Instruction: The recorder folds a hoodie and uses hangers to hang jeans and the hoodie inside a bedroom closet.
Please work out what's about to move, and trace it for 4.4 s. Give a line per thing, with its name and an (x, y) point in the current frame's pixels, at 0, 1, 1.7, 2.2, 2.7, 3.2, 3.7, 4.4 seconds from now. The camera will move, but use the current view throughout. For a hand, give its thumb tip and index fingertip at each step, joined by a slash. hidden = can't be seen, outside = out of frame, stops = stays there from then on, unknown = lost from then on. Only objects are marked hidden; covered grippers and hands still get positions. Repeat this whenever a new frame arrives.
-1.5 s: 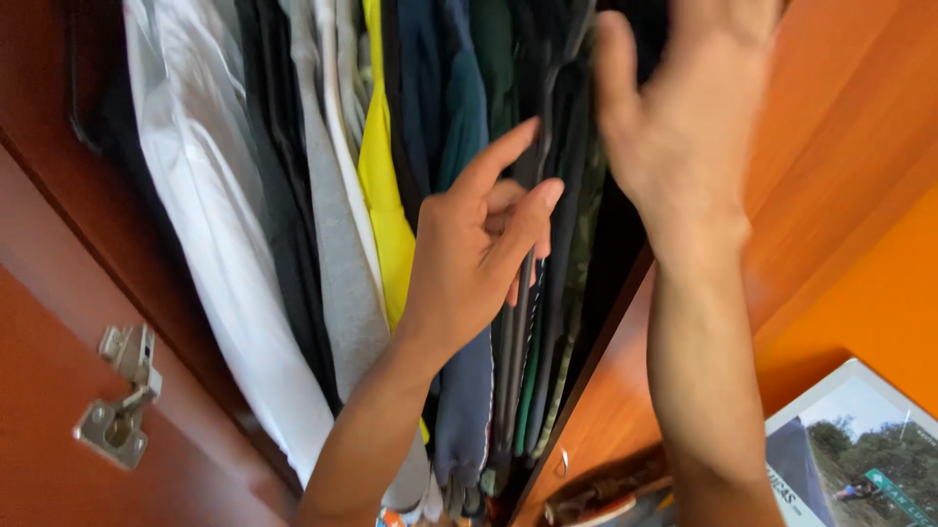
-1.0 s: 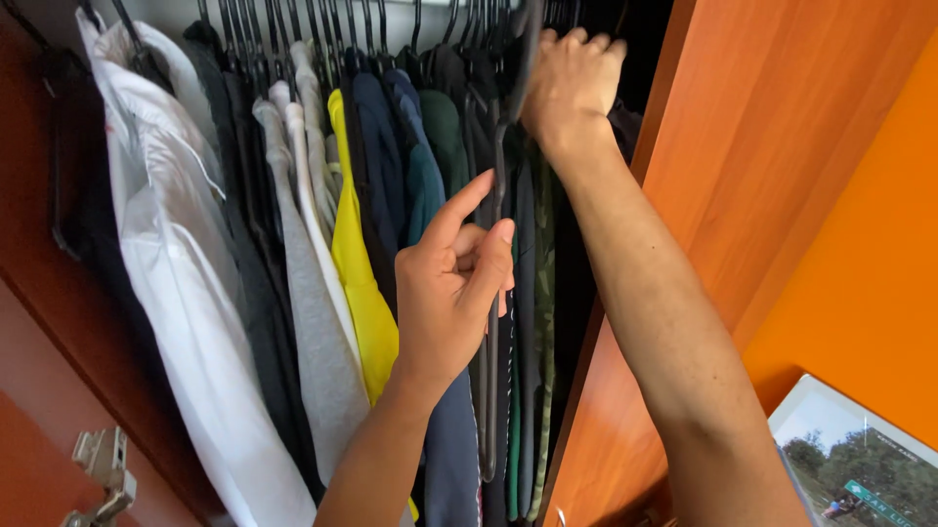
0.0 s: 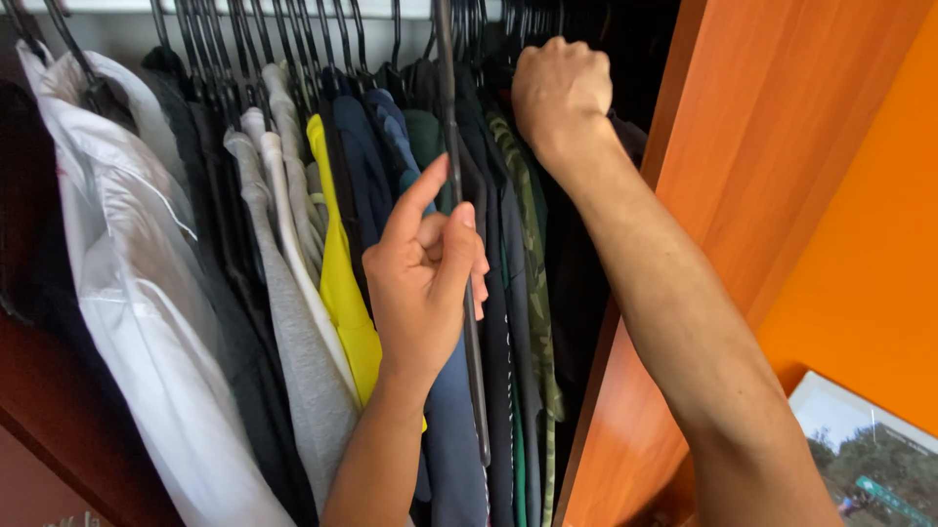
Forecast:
bunch of black plastic hangers: (463, 234) (492, 254) (554, 262) (541, 248) (592, 269) (607, 280) (610, 255) (584, 262)
row of hanging shirts and hoodies: (349, 285) (349, 285) (349, 285) (349, 285) (349, 285) (417, 357) (425, 339) (434, 353)
left hand: (470, 213)/(451, 159) (472, 226)/(452, 180) (584, 314)/(539, 249) (577, 359)/(531, 283) (610, 381)/(589, 319) (470, 254)/(394, 197) (506, 231)/(474, 169) (437, 250)/(388, 204)
right hand: (542, 66)/(545, 70) (529, 339)/(543, 326) (620, 346)/(587, 327) (545, 282)/(556, 250) (588, 277)/(607, 252) (602, 295)/(615, 279) (614, 292)/(603, 319) (593, 303)/(589, 317)

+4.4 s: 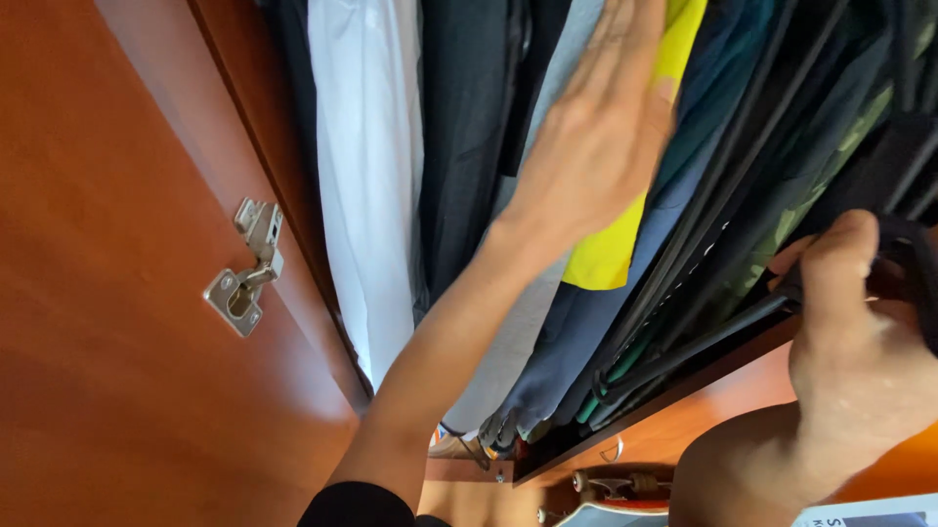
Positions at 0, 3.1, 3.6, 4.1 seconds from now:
bunch of black plastic hangers: (872, 198) (546, 105) (567, 127) (594, 158)
row of hanging shirts and hoodies: (601, 220) (613, 235) (618, 242) (624, 252)
right hand: (843, 257)/(817, 271) (571, 47)/(577, 29) unknown

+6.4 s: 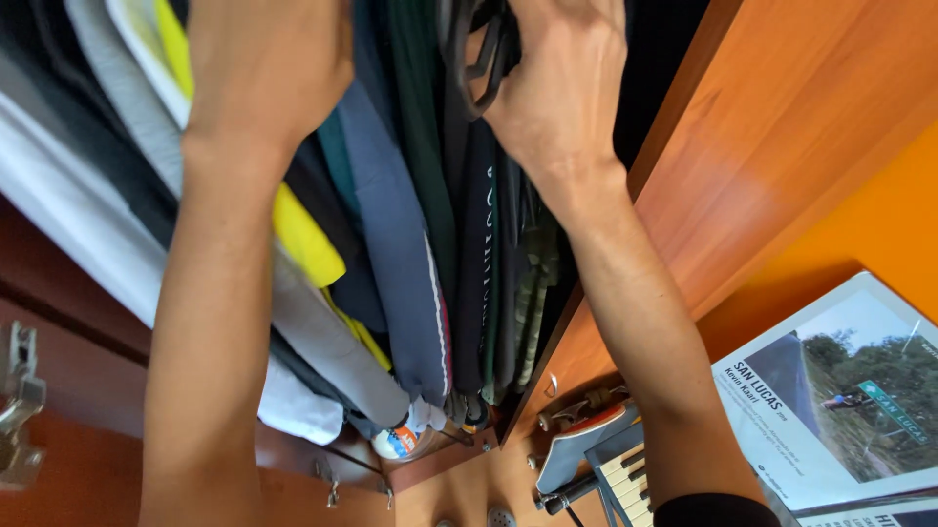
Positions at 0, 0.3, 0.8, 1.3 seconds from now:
bunch of black plastic hangers: hidden (504, 51) (538, 47) (567, 107)
row of hanging shirts and hoodies: (330, 227) (315, 186) (308, 197) (355, 225)
left hand: (334, 13)/(330, 5) outside outside (520, 68)/outside

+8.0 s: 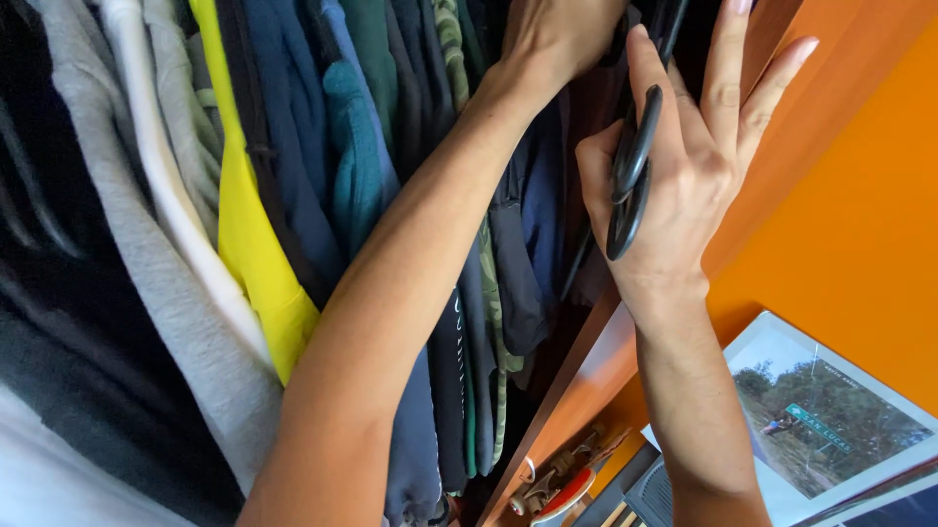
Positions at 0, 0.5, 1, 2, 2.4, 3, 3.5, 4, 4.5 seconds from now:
bunch of black plastic hangers: (633, 146) (619, 151) (649, 211) outside outside outside hidden hidden hidden
gray plastic hanger: hidden hidden (558, 141) outside outside hidden hidden hidden hidden
right hand: (617, 125)/(636, 36) (613, 124)/(621, 37) (632, 205)/(656, 116) outside outside unknown

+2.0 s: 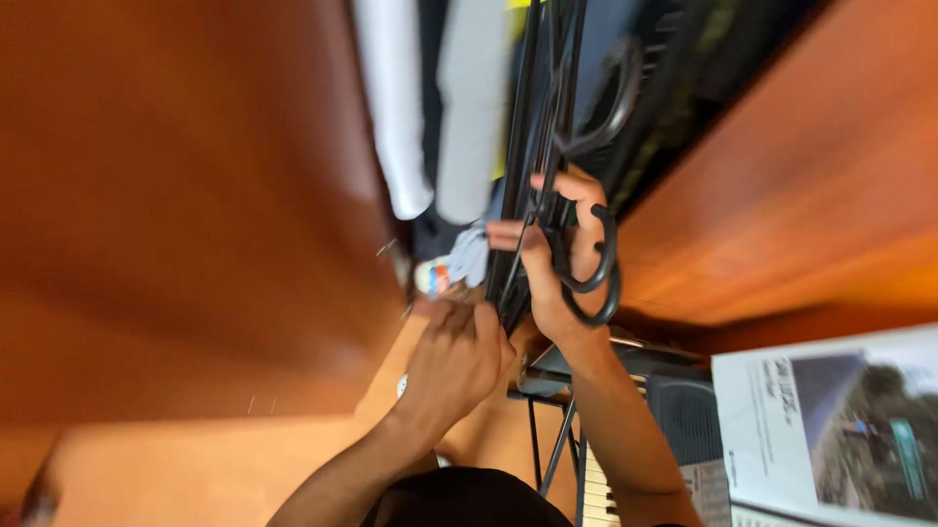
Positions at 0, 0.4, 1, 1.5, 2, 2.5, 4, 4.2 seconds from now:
bunch of black plastic hangers: (545, 190) (389, 344) outside outside outside outside outside outside
gray plastic hanger: (513, 161) (355, 343) hidden hidden hidden hidden hidden hidden
left hand: (497, 332)/(483, 336) (423, 484)/(412, 492) outside outside outside outside outside outside
right hand: (532, 223)/(543, 183) (375, 368)/(385, 327) outside outside outside outside outside outside

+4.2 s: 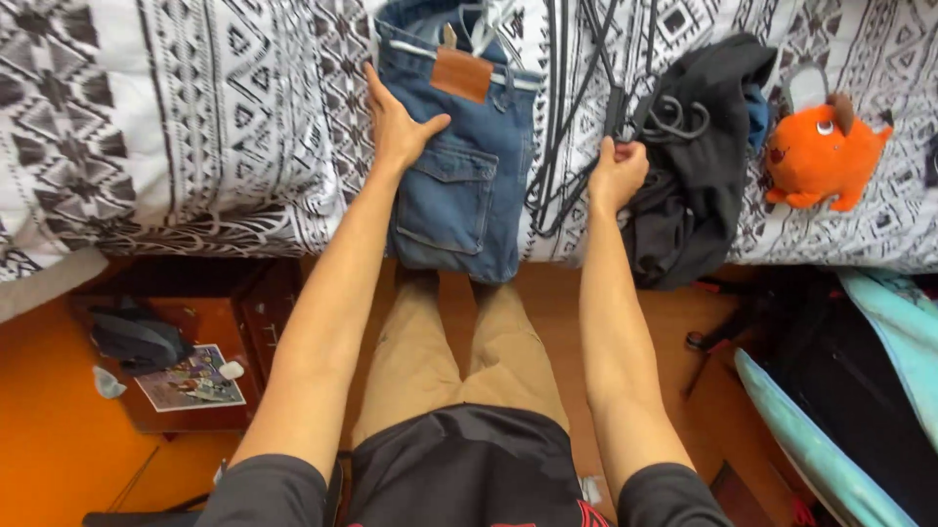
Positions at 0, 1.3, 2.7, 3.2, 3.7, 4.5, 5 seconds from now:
gray plastic hanger: hidden (470, 177) (477, 166) (465, 173) (469, 263) (466, 300) (541, 370)
blue jeans: (462, 161) (464, 202) (452, 202) (456, 195) (464, 194) (478, 191) (547, 295)
left hand: (446, 118)/(363, 64) (465, 161)/(456, 150) unknown
right hand: (606, 136)/(620, 146) (513, 214)/(510, 200) (471, 187)/(447, 155) (430, 188)/(437, 162) (422, 282)/(436, 263) (444, 322)/(445, 303) (498, 385)/(500, 370)

